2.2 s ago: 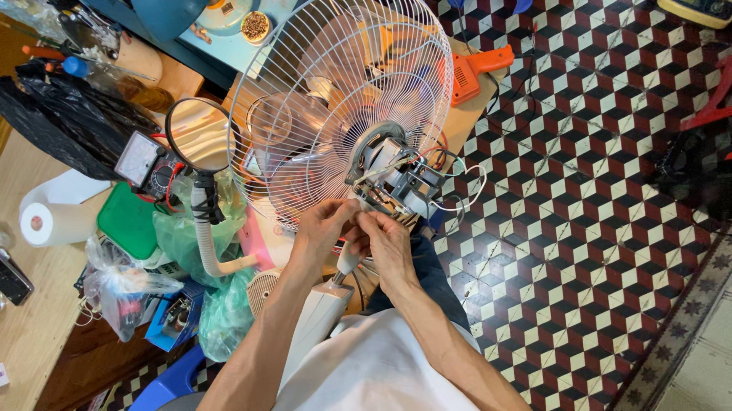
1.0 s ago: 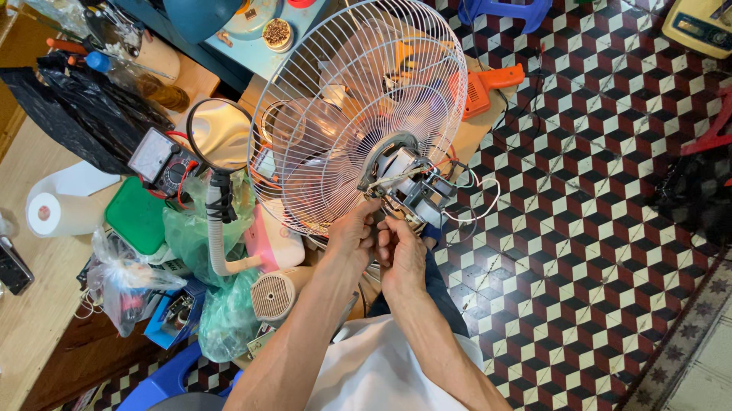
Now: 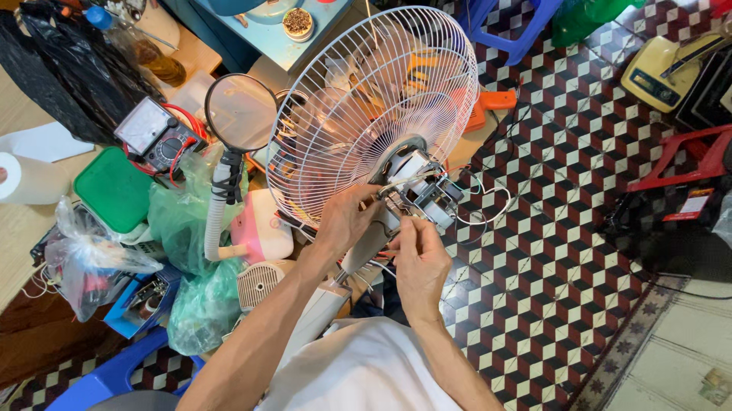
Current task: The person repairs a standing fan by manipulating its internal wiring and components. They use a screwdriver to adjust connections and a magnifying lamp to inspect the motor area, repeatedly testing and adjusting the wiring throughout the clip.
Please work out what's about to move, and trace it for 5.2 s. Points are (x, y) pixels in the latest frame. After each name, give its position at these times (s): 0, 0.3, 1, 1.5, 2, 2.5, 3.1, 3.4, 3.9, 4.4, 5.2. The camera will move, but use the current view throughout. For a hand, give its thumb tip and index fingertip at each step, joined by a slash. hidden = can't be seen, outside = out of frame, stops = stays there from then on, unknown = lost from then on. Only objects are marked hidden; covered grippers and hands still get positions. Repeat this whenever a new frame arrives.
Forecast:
white standing fan: (387, 169) (387, 165) (393, 164) (388, 160) (385, 159) (383, 158) (388, 165) (386, 163) (386, 159) (386, 159) (388, 154)
left hand: (379, 207)/(381, 189) (380, 202)/(379, 189) (381, 204)/(381, 184) (382, 196)/(383, 182) (382, 199)/(380, 188) (379, 197)/(376, 184) (383, 197)/(381, 192) (384, 209)/(373, 185) (385, 192)/(378, 189) (385, 193)/(373, 191) (385, 200)/(379, 188)
right hand: (405, 224)/(400, 222) (392, 205)/(396, 193) (396, 196)/(403, 199) (394, 195)/(401, 192) (394, 195)/(400, 195) (386, 193)/(395, 192) (422, 295)/(430, 278) (421, 296)/(425, 285) (412, 299)/(417, 287) (410, 302)/(414, 290) (469, 256)/(470, 248)

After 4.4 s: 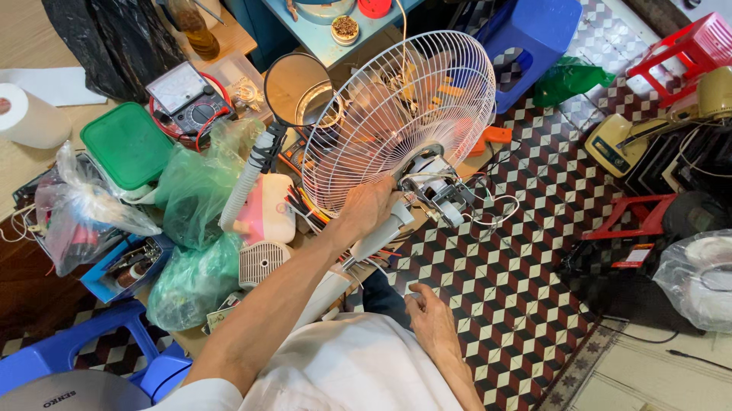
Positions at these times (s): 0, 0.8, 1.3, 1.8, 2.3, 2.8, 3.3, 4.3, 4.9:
white standing fan: (406, 166) (406, 163) (391, 185) (385, 206) (398, 199) (399, 154) (410, 163) (417, 156) (414, 163)
red-handled scissors: hidden hidden hidden (372, 141) (372, 141) (372, 141) (372, 141) (388, 140) (390, 110)
left hand: (401, 195)/(389, 193) (402, 201)/(398, 189) (390, 208)/(390, 199) (380, 220)/(381, 206) (392, 205)/(391, 197) (338, 212)/(331, 204) (318, 160)/(331, 177) (369, 148)/(373, 133) (385, 123)/(375, 119)
right hand: (408, 299)/(410, 290) (460, 267)/(460, 262) (502, 102)/(498, 107) (443, 169)/(435, 172) (485, 7)/(471, 20) (442, 31)/(434, 56) (466, 36)/(457, 68) (476, 45)/(463, 71) (468, 56)/(459, 69)

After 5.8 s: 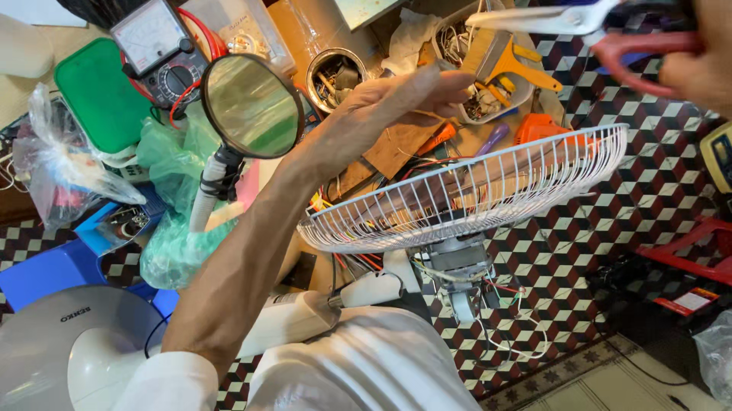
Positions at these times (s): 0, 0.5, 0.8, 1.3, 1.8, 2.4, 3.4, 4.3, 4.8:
white standing fan: (448, 228) (448, 228) (441, 230) (438, 223) (441, 231) (445, 235) (469, 255) (461, 214) (437, 214)
red-handled scissors: (606, 34) (614, 395) (423, 377) (407, 350) (406, 342) (396, 343) (526, 268) (511, 204) (511, 204)
left hand: (422, 74)/(466, 72) (374, 291)/(378, 277) (406, 277)/(410, 257) (411, 256)/(407, 251) (411, 270)/(413, 254) (416, 276)/(417, 259) (463, 299)/(466, 285) (447, 273)/(457, 257) (445, 266)/(456, 251)
right hand: (584, 62)/(611, 20) (562, 396)/(549, 365) (421, 386)/(396, 382) (403, 347)/(383, 356) (396, 336)/(384, 345) (386, 329)/(371, 345) (507, 284)/(526, 283) (527, 205)/(531, 191) (586, 277)/(549, 255)

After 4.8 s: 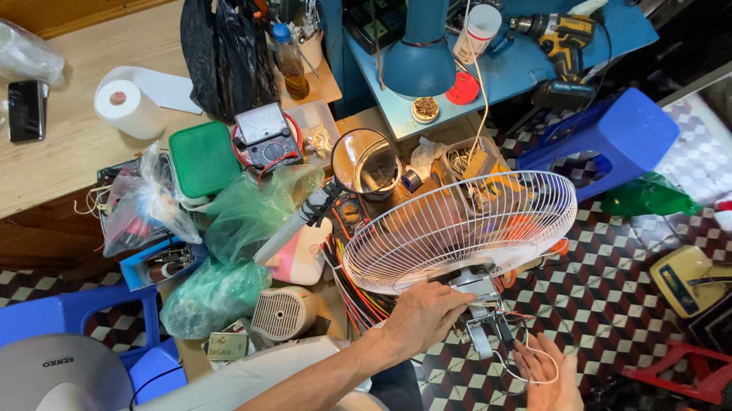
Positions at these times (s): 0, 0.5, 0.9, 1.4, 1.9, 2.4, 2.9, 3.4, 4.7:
white standing fan: (460, 265) (459, 274) (469, 271) (471, 284) (469, 283) (459, 272) stops
thin white zip tie: hidden hidden hidden hidden hidden (353, 137) (362, 275) outside (513, 313)
left hand: (466, 310)/(474, 297) (280, 126)/(301, 129) (368, 133)/(371, 130) (390, 145)/(393, 135) (392, 151)/(393, 130) (355, 145)/(346, 154) (348, 278)/(353, 268) outside/(446, 405) (500, 302)/(498, 297)
right hand: (576, 354)/(541, 340) (549, 305)/(593, 284) (488, 236)/(520, 199) (488, 265)/(504, 236) (486, 261)/(505, 230) (473, 235)/(507, 195) (583, 363)/(574, 326) outside (511, 342)/(517, 329)

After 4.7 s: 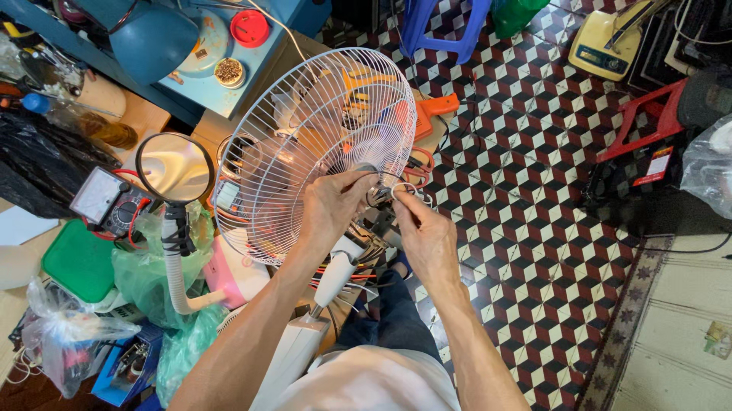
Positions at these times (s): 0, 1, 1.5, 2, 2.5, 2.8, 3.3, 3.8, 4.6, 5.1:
thin white zip tie: (388, 182) (377, 188) (362, 202) (362, 211) (375, 211) (383, 212) (393, 210) (392, 208) (387, 208) (385, 212)
left hand: (371, 182)/(374, 178) (345, 188)/(354, 186) (340, 201)/(345, 200) (341, 207)/(346, 205) (360, 233)/(375, 196) (359, 226)/(362, 207) (363, 222)/(361, 203) (367, 222)/(366, 200) (367, 208)/(367, 197) (361, 224)/(358, 210)
right hand: (398, 206)/(399, 192) (401, 206)/(399, 194) (438, 199)/(432, 199) (372, 218)/(374, 205) (373, 225)/(370, 210) (398, 218)/(397, 203) (420, 199)/(415, 198) (415, 207)/(411, 196) (410, 201)/(410, 192) (413, 199)/(412, 190)

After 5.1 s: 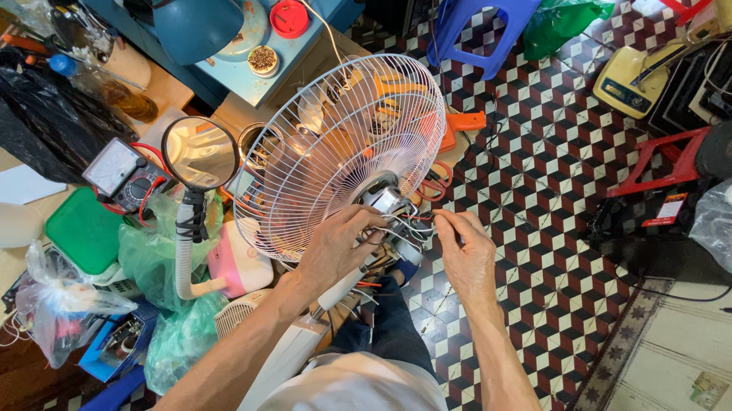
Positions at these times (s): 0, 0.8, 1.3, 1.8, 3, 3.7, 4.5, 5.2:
thin white zip tie: (407, 228) (381, 233) (374, 228) (379, 225) (439, 269) (415, 263) (405, 258) (456, 252)
left hand: (381, 237)/(380, 223) (377, 243)/(367, 229) (374, 235)/(368, 225) (378, 242)/(382, 212) (382, 224)/(384, 220) (387, 220)/(384, 209) (387, 217)/(386, 211) (391, 230)/(389, 229)
right hand: (438, 219)/(437, 209) (395, 229)/(398, 220) (391, 235)/(388, 221) (393, 235)/(389, 220) (444, 277)/(441, 263) (422, 278)/(421, 269) (419, 276)/(414, 264) (456, 273)/(456, 264)

